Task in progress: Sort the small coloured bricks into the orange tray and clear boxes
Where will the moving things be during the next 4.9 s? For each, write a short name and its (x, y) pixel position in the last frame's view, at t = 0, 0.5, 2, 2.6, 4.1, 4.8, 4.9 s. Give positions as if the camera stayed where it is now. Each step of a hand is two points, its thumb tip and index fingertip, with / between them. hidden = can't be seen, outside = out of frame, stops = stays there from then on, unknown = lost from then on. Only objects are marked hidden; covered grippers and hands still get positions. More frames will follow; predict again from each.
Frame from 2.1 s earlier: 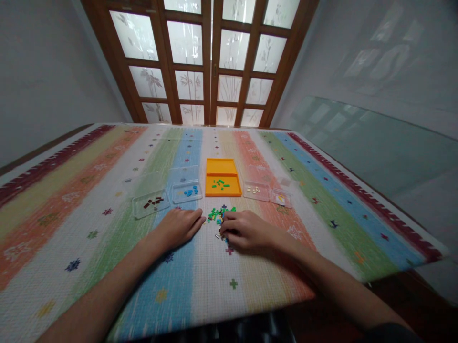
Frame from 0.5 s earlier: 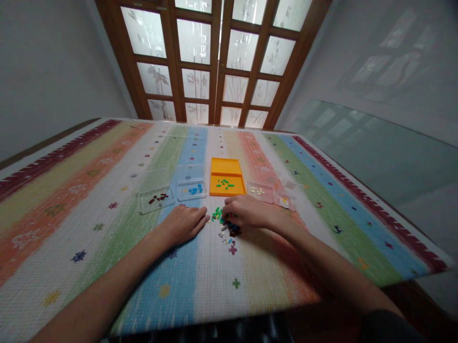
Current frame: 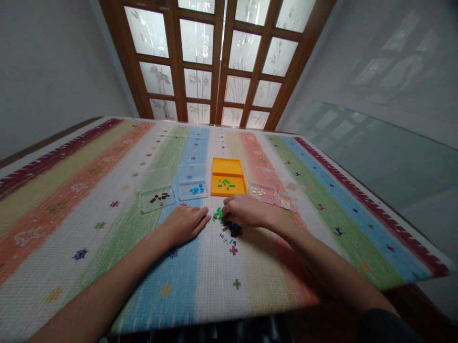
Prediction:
small yellow brick: hidden hidden hidden (294, 191) (287, 201) stops
right hand: (231, 216)/(227, 222) (228, 216)/(228, 222) (227, 219)/(230, 224) (294, 193)/(294, 197) (293, 204)/(286, 201) (261, 208)/(253, 211) (253, 211)/(246, 214)

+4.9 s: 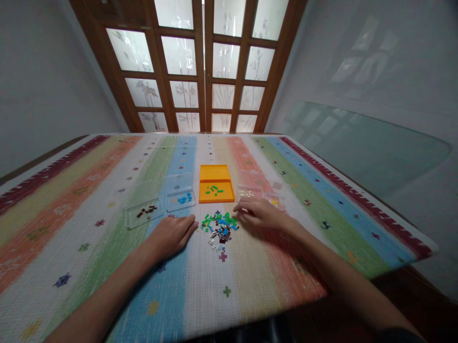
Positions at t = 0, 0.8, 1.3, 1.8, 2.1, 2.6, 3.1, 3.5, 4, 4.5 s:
left hand: (197, 225)/(190, 232) (202, 228)/(203, 228) (203, 227)/(203, 228) (208, 231)/(209, 234) (209, 246)/(213, 251) (211, 249)/(212, 249) (213, 248)/(210, 251) (214, 248)/(217, 252) (212, 247)/(218, 253) (209, 244)/(213, 253)
right hand: (241, 215)/(234, 218) (242, 221)/(238, 224) stops

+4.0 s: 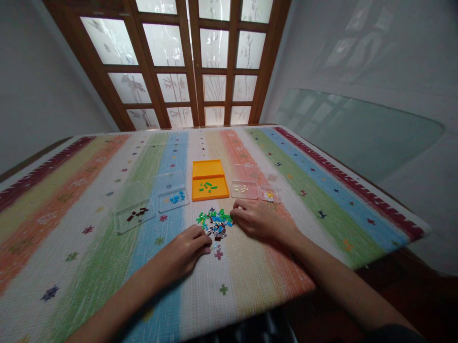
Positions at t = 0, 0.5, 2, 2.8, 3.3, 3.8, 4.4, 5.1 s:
small dark brown brick: (210, 245) (208, 243) (207, 241) (143, 205) (146, 208) (146, 208) hidden hidden
left hand: (207, 246)/(214, 251) (204, 243)/(209, 251) (203, 242)/(205, 251) (142, 206)/(144, 206) (142, 211)/(147, 213) (140, 212)/(148, 211) (152, 203)/(159, 196) (204, 224)/(208, 227)

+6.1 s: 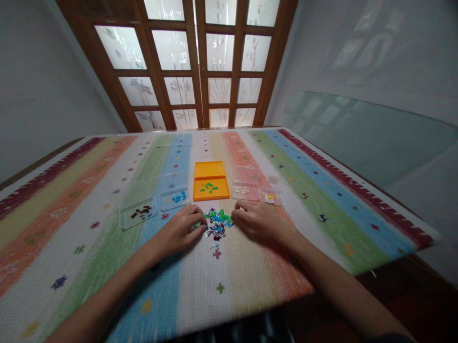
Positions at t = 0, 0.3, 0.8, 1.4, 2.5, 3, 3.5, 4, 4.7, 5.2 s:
left hand: (204, 226)/(208, 230) (204, 228)/(209, 233) (205, 228)/(206, 231) (216, 246)/(213, 251) (204, 231)/(211, 232) (205, 232)/(211, 237) (205, 230)/(210, 234) stops

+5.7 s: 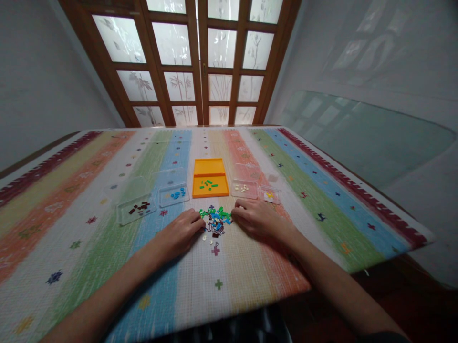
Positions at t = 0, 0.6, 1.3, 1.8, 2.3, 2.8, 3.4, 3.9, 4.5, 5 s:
small blue brick: hidden hidden (206, 226) (204, 225) (205, 220) (177, 192) (172, 192) (171, 194) (170, 194) hidden
left hand: (202, 226)/(204, 232) (201, 225)/(202, 230) (203, 226)/(207, 230) (198, 228)/(201, 234) (197, 226)/(203, 232) (174, 194)/(178, 197) (170, 191)/(173, 193) (169, 192)/(174, 193) (162, 196)/(173, 194) (180, 206)/(191, 203)

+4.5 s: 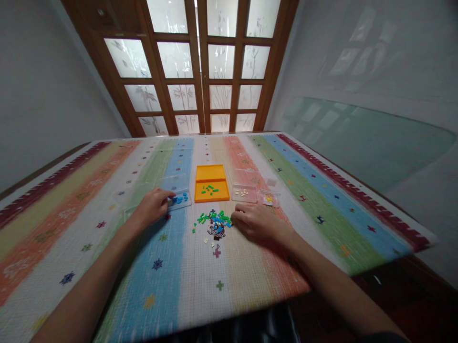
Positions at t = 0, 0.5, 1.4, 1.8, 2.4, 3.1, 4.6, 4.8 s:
small green brick: hidden hidden (202, 217) (202, 217) (203, 217) (198, 206) (204, 191) (204, 191)
left hand: (167, 201)/(176, 199) (183, 210)/(194, 207) (199, 215)/(205, 218) (199, 216)/(207, 219) (200, 216)/(206, 220) (197, 209)/(199, 212) (199, 184)/(206, 184) (196, 193)/(205, 193)

